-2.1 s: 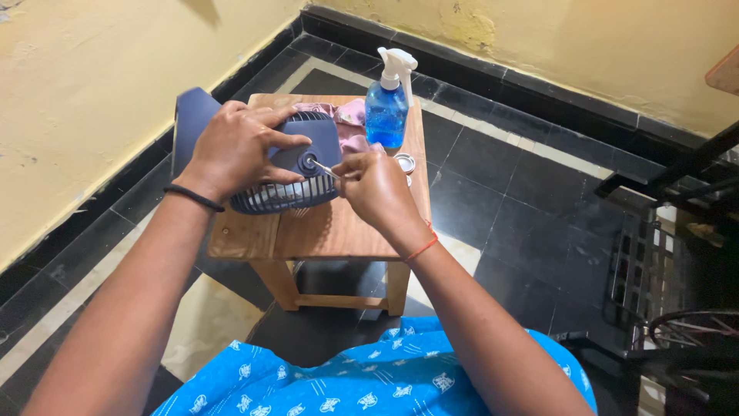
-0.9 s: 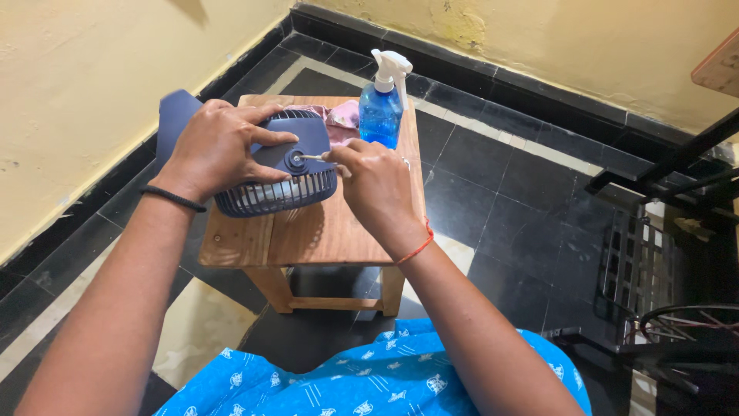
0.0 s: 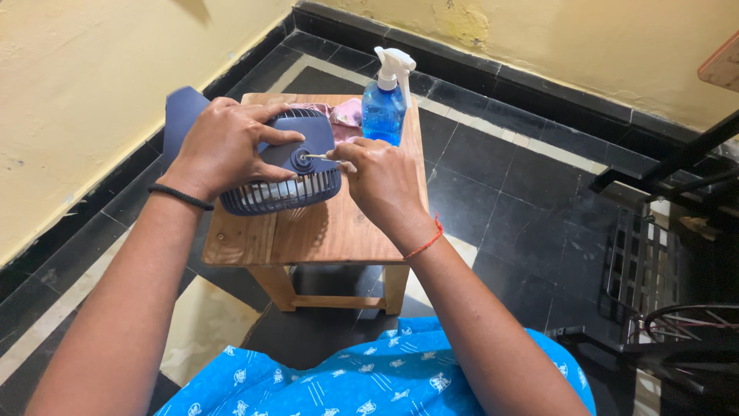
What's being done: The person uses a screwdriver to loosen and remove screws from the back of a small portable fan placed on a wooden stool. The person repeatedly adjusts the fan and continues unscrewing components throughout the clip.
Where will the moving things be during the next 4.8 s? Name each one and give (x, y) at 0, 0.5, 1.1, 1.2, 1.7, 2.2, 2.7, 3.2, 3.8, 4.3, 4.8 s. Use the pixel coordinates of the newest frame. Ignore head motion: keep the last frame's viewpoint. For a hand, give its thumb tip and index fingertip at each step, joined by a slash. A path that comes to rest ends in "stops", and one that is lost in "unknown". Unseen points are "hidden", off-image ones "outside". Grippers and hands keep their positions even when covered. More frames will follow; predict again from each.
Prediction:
screwdriver with clear handle: (343, 163) (343, 160) (336, 181) (337, 184) (342, 150) (344, 171) (338, 150) (338, 168) (330, 188) (341, 163) (337, 152)
right hand: (341, 165)/(333, 157) (341, 165)/(332, 161) (334, 187)/(329, 181) (330, 187)/(326, 179) (335, 162)/(323, 149) (337, 169)/(327, 164) (333, 161)/(322, 156) (333, 170)/(321, 155) (317, 180)/(313, 182) (335, 170)/(330, 156) (331, 161)/(325, 151)

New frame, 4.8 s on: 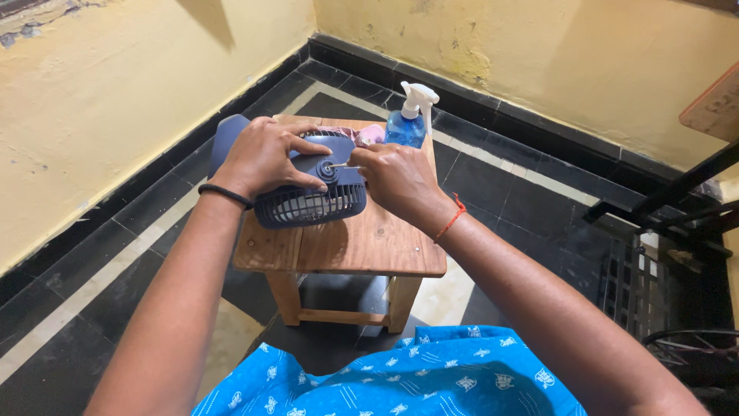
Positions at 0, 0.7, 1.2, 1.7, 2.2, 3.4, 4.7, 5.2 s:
screwdriver with clear handle: (366, 165) (366, 168) (366, 162) (365, 181) (364, 168) (361, 173) (367, 173) (364, 166)

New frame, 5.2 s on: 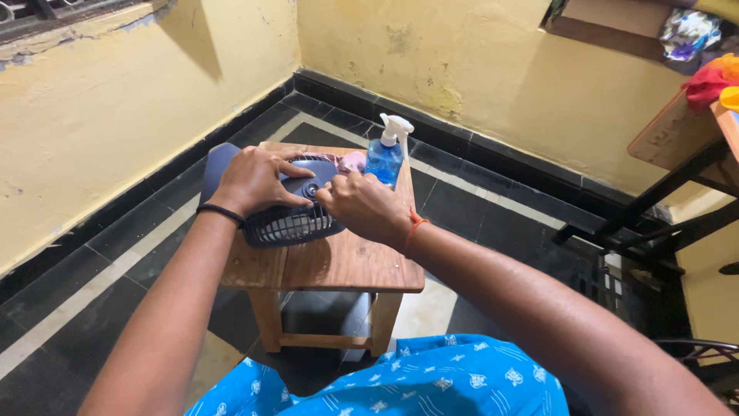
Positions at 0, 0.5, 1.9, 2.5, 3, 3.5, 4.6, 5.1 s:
right hand: (338, 201)/(337, 197) (331, 201)/(325, 203) (354, 207)/(338, 198) (342, 207)/(338, 197) (344, 196)/(337, 195) (345, 198)/(344, 189) (335, 197)/(336, 191) (334, 196)/(333, 191)

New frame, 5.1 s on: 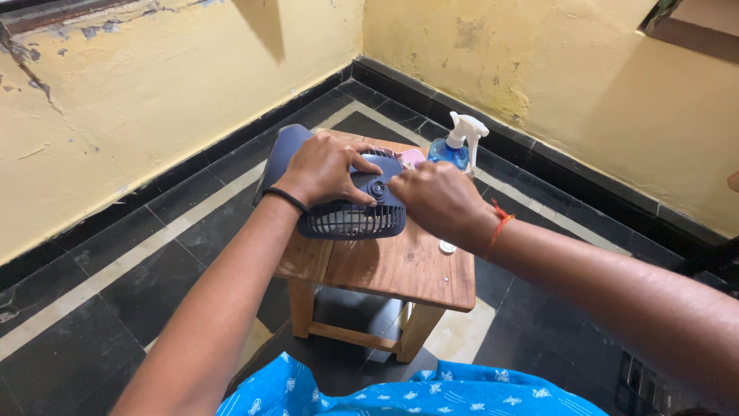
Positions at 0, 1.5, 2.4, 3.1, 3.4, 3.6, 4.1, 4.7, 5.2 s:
screwdriver with clear handle: (416, 184) (419, 185) (417, 194) (413, 198) (413, 195) (419, 191) (426, 188) (422, 192) (409, 201)
left hand: (370, 209)/(378, 172) (369, 212)/(377, 176) (370, 208)/(377, 173) (370, 210)/(379, 174) (371, 210)/(380, 174) (370, 211)/(378, 176) (374, 207)/(381, 172) (369, 203)/(376, 169) (353, 177)/(348, 147)
right hand: (404, 196)/(403, 191) (413, 197)/(404, 190) (406, 196)/(411, 192) (406, 203)/(391, 191) (407, 198)/(396, 189) (410, 199)/(400, 192) (412, 206)/(399, 182) (402, 197)/(406, 182) (378, 232)/(380, 156)

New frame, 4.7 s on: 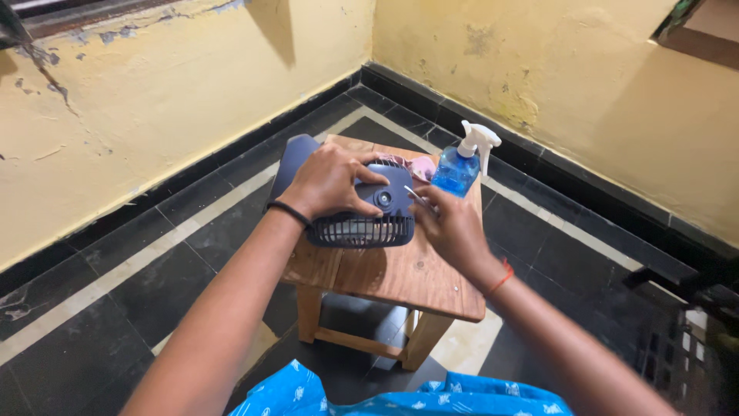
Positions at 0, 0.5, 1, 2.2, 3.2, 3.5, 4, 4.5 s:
small dark blue portable fan: (352, 198) (353, 201) (356, 205) (360, 205) (355, 210) (355, 208) (354, 211) (375, 221)
screwdriver with clear handle: (430, 207) (417, 215) (420, 203) (427, 205) (430, 197) (428, 195) (433, 194) (448, 184)
left hand: (376, 217)/(383, 183) (361, 191)/(356, 161) (363, 180)/(362, 155) (356, 165)/(359, 147) (350, 152)/(361, 142) (353, 152)/(359, 141) (355, 163)/(354, 147) (401, 219)/(401, 189)
right hand: (410, 211)/(413, 196) (385, 246)/(388, 170) (386, 230)/(396, 165) (383, 217)/(403, 160) (385, 209)/(403, 160) (384, 209)/(403, 162) (393, 216)/(402, 178) (438, 178)/(428, 180)

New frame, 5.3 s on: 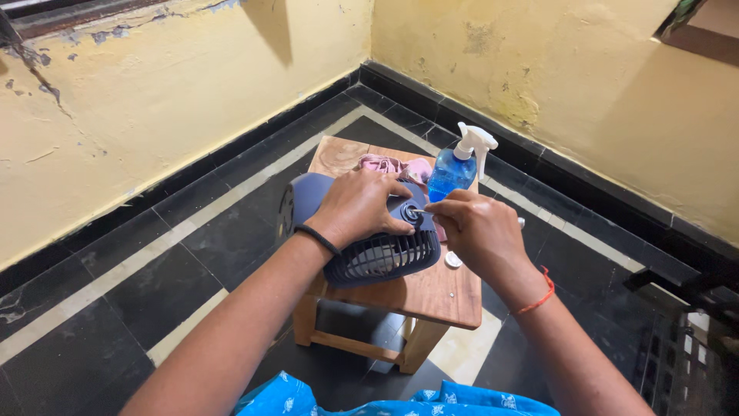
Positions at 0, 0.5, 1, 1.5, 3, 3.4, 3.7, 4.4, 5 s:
screwdriver with clear handle: (450, 215) (447, 218) (449, 215) (448, 214) (471, 186) (471, 194) (467, 197) (446, 225) (451, 227)
right hand: (436, 217)/(428, 211) (429, 220)/(421, 214) (432, 219)/(426, 211) (435, 218)/(426, 210) (441, 218)/(436, 207) (440, 223)/(446, 214) (440, 202)/(444, 203) (429, 226)/(429, 222) (432, 230)/(432, 224)

